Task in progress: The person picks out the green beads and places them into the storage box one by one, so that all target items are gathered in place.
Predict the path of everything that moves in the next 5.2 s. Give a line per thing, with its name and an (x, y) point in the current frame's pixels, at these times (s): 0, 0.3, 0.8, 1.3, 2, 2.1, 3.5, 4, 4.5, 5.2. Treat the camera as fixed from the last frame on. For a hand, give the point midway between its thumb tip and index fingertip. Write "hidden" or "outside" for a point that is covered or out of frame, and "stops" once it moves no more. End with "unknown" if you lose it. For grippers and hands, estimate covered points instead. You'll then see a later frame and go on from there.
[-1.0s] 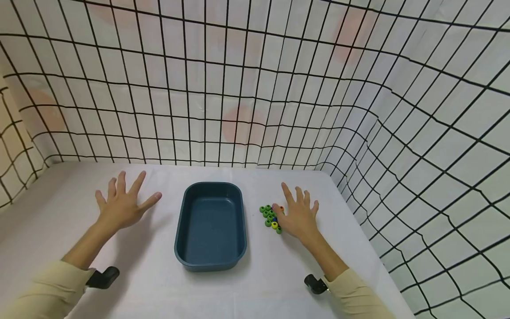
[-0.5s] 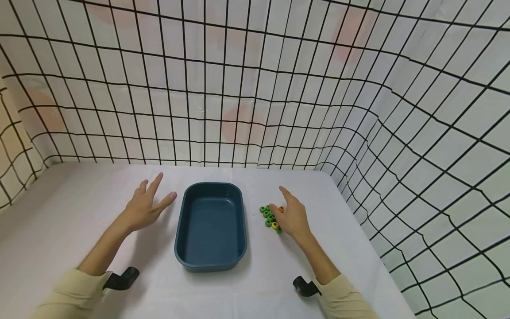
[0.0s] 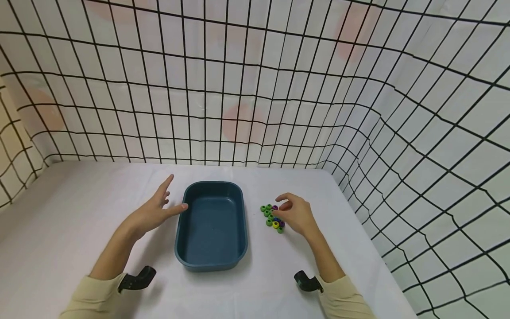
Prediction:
green bead: (280, 230) (280, 230) (279, 230) (279, 230) (279, 231) (279, 231) (276, 225) (266, 213) (244, 208) (242, 207)
left hand: (185, 188) (189, 196) (190, 200) (193, 201) stops
right hand: (278, 206) (279, 218) (281, 227) (283, 229) (283, 231) (283, 231) (280, 226) (271, 213) (247, 208) (245, 207)

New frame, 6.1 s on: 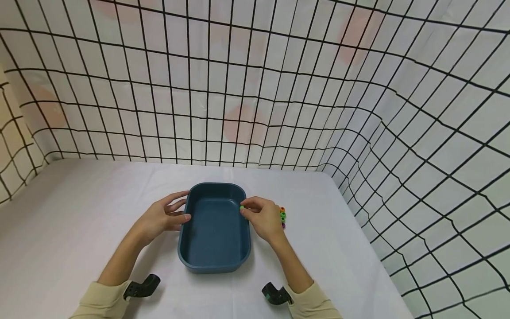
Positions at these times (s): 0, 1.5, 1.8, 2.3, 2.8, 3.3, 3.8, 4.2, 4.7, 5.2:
green bead: (242, 208) (232, 222) stops
purple bead: (284, 225) (284, 225) (284, 225) (284, 225) (282, 226) (282, 226) (282, 222) (273, 212) (257, 206) (246, 209)
right hand: (245, 207) (283, 199) (288, 206) (288, 217) (285, 225) (285, 227) (284, 222) (274, 212) (259, 206) (247, 210)

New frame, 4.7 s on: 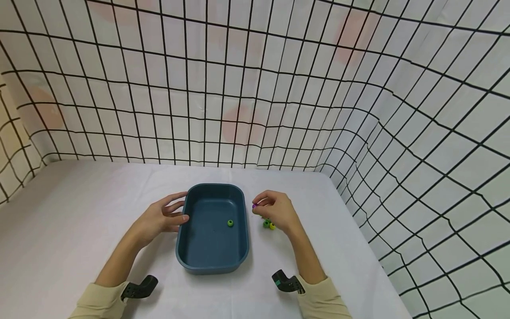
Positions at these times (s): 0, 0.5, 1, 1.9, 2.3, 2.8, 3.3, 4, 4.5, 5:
purple bead: (254, 206) (243, 209) (242, 212) (216, 227) stops
right hand: (257, 206) (245, 210) (244, 212) (243, 214) (243, 213) (255, 206) (279, 205) (277, 225) (278, 228) (277, 230)

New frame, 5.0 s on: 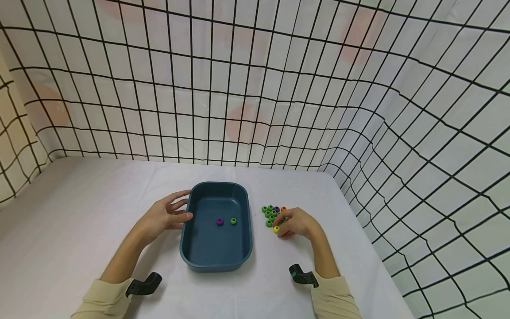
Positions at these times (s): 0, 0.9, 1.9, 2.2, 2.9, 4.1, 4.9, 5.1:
yellow bead: (277, 229) (275, 225) (257, 206) (248, 208) (244, 209) (197, 262) stops
right hand: (280, 229) (279, 225) (260, 207) (250, 208) (246, 210) (271, 214) (272, 223) (271, 224)

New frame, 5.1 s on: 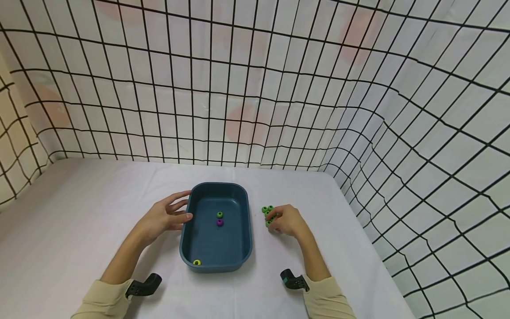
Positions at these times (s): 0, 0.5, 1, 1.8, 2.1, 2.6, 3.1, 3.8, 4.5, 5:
green bead: (268, 223) (267, 224) (267, 225) (262, 209) (256, 204) (246, 205) (244, 208) (244, 208) (229, 221) (229, 221)
right hand: (271, 224) (270, 225) (270, 226) (265, 210) (259, 206) (248, 206) stops

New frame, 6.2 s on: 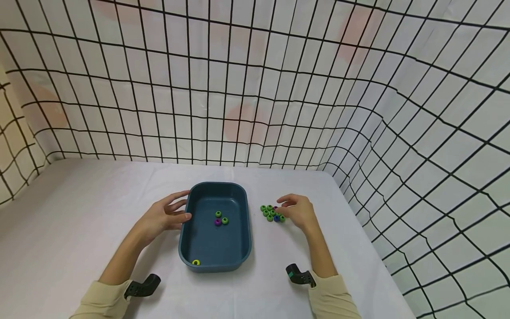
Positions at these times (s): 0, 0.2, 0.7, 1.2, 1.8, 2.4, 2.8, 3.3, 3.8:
green bead: (282, 219) (282, 219) (282, 219) (282, 219) (279, 214) (264, 203) (252, 203) (244, 205) (244, 207)
right hand: (281, 205) (282, 209) (286, 217) (285, 220) (282, 214) (266, 205) (255, 204) (247, 207) (246, 207)

